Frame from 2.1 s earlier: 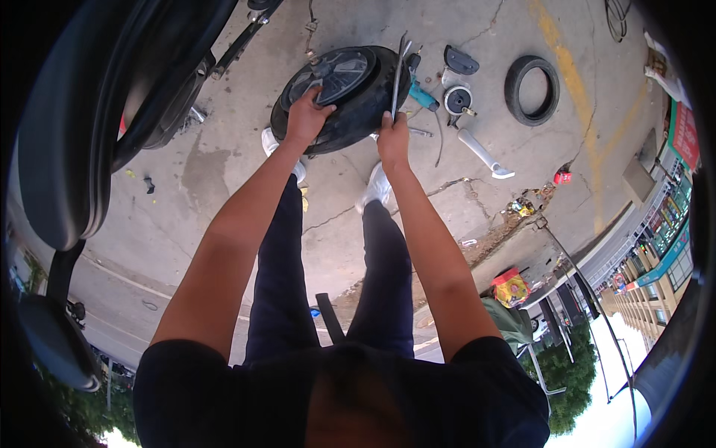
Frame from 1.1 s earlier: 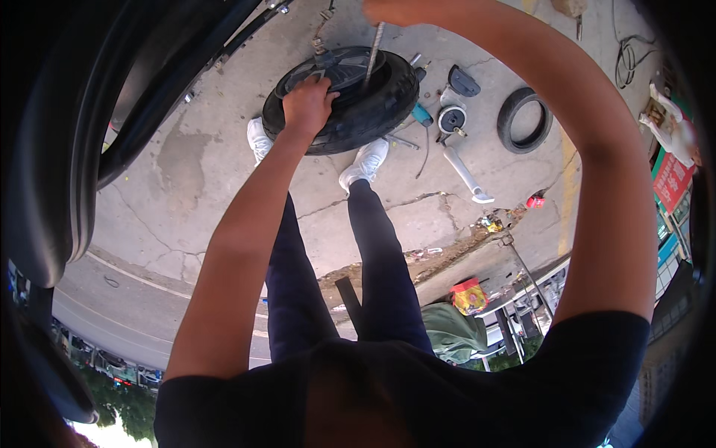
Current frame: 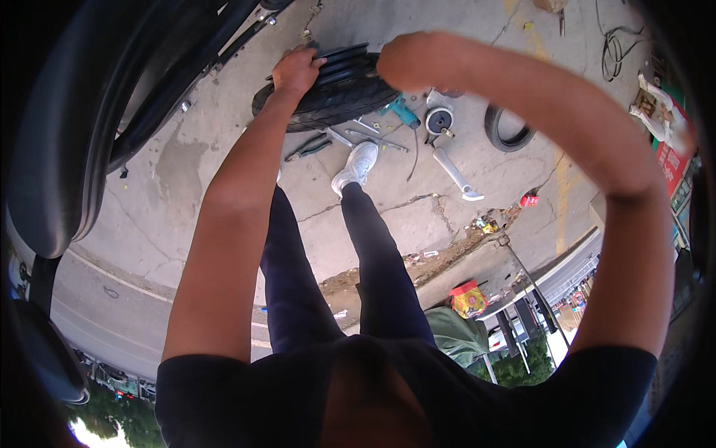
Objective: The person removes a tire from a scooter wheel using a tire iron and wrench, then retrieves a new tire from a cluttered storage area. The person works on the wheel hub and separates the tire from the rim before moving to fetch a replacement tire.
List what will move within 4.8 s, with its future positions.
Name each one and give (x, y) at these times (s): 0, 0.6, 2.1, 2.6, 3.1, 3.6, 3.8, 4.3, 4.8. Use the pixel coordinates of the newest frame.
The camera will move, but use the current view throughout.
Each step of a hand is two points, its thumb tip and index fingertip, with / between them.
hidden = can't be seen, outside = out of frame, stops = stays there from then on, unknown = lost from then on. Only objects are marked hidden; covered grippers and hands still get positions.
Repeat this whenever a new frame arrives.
black wheel rim with hub motor: (333, 65) (334, 54) (334, 49) (339, 41) (340, 43) (345, 41) stops
steel tire iron: hidden (388, 91) (344, 97) (348, 93) (347, 95) (342, 94) (342, 96) (347, 90) (368, 112)
left hand: (325, 61)/(317, 58) (331, 42)/(320, 38) (321, 60)/(321, 28) (327, 50)/(328, 17) (327, 54)/(332, 19) (331, 52)/(339, 19) stops
right hand: (415, 84)/(416, 83) (408, 119)/(409, 107) (353, 160)/(367, 129) (357, 151)/(372, 121) (361, 160)/(374, 127) (354, 162)/(368, 132) (358, 165)/(371, 135) (367, 160)/(378, 130) (396, 183)/(406, 154)

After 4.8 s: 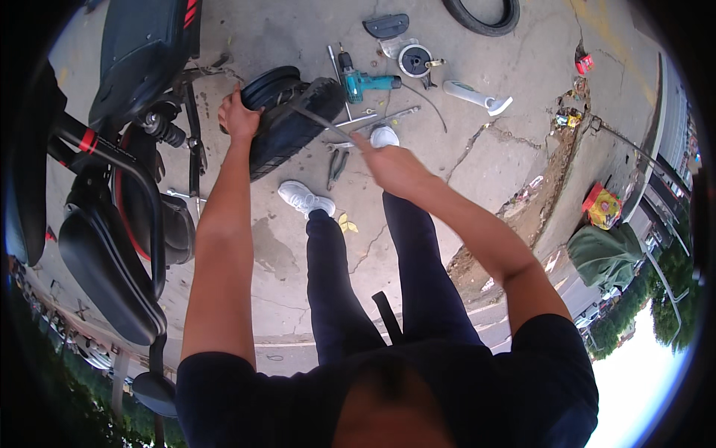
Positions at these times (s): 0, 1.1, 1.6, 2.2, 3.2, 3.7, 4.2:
worn black scooter tire: (295, 129) (289, 117) (286, 116) (300, 126) (329, 159) (327, 151) (326, 150)
black wheel rim with hub motor: (266, 90) (267, 81) (270, 79) (281, 81) (279, 117) (273, 127) (267, 110)
steel tire iron: (321, 121) (393, 123) stops
left hand: (260, 106)/(239, 82) (260, 91)/(237, 71) (240, 83)/(252, 60) (258, 75)/(258, 52) (253, 92)/(250, 65) (240, 131)/(220, 110) (244, 110)/(221, 95)
right hand: (379, 162)/(364, 131) (268, 130)/(258, 114) (246, 140)/(235, 123) (262, 141)/(257, 137) (345, 188)/(330, 184) (340, 165)/(323, 166) (345, 165)/(328, 166)

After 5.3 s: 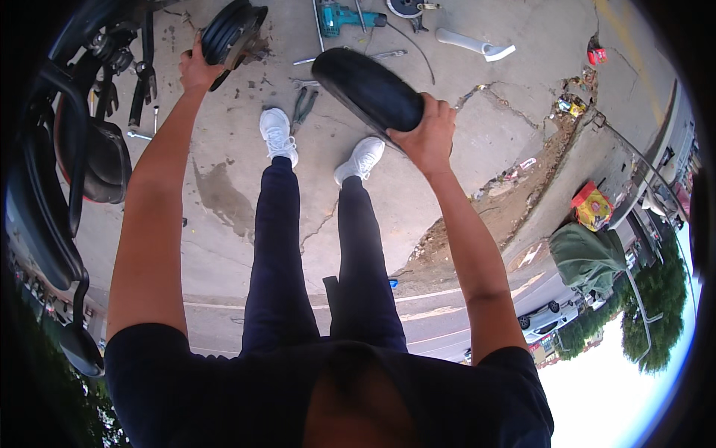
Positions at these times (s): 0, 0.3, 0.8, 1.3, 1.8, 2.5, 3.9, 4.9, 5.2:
worn black scooter tire: (369, 95) (404, 105) (394, 83) (386, 80) (381, 74) (548, 35) (549, 156) (591, 22) (591, 22)
black wheel rim with hub motor: (234, 39) (229, 44) (223, 51) (225, 49) (226, 49) (233, 42) stops
left hand: (222, 62)/(200, 33) (217, 70)/(192, 43) (210, 78)/(183, 56) (215, 74)/(184, 50) (218, 75)/(202, 66) (165, 124)/(166, 120) (270, 147)/(254, 144) (455, 7)/(395, 9) outside/(361, 1)
right hand: (394, 130)/(421, 96) (421, 133)/(462, 122) (412, 97)/(457, 106) (410, 87)/(445, 107) (424, 93)/(432, 104) (635, 154)/(614, 129) (586, 180)/(570, 201) (587, 113)/(581, 111) (565, 161)/(561, 162)

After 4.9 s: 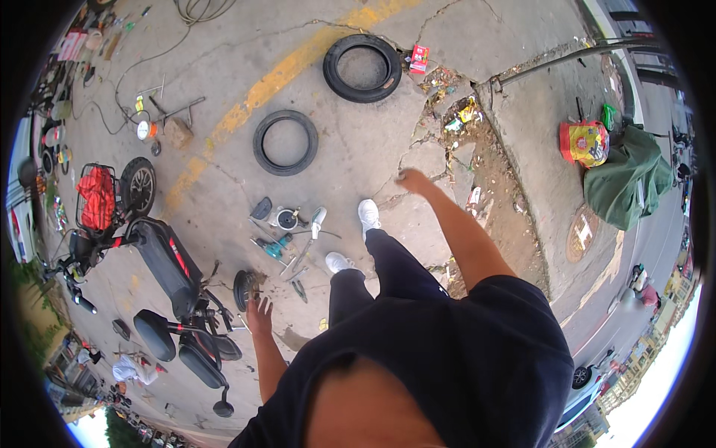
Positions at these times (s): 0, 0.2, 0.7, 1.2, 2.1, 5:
left hand: (249, 298)/(251, 295) (244, 295)/(248, 292) (237, 321)/(242, 310) (136, 231)/(139, 193) (201, 195)/(215, 202) unknown
right hand: (393, 181)/(400, 175) (422, 221)/(430, 217) (443, 176)/(439, 162) (402, 73)/(398, 75) outside unknown

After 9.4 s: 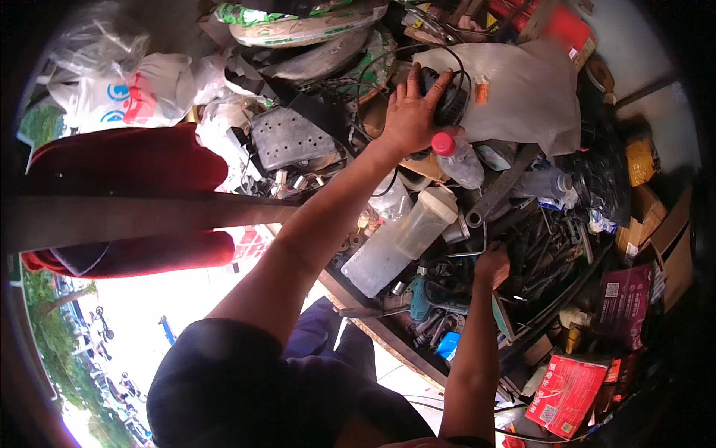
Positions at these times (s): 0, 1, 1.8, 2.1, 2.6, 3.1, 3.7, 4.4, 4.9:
white sack: (509, 95) (509, 95) (509, 95) (509, 95) (495, 104) (499, 145) stops
black charger with cable: (443, 96) (376, 141) stops
wooden folding stool: (492, 16) (492, 16) (492, 16) (492, 16) (492, 16) (482, 20) (537, 35) (580, 98) (562, 104)
left hand: (451, 130)/(445, 71) (324, 151)/(320, 128) (282, 260)/(276, 249) (338, 223)/(341, 203) (527, 63)/(520, 55) (521, 45)/(492, 7) (556, 77)/(547, 51) (575, 151)/(597, 139) outside
right hand: (495, 241)/(494, 251) (492, 236)/(489, 245) (499, 237)/(499, 244) (494, 237)/(495, 244) (490, 245)/(488, 251) (486, 244)/(487, 251) (487, 244)/(488, 252) (480, 245)/(486, 250) (485, 248)/(485, 255)

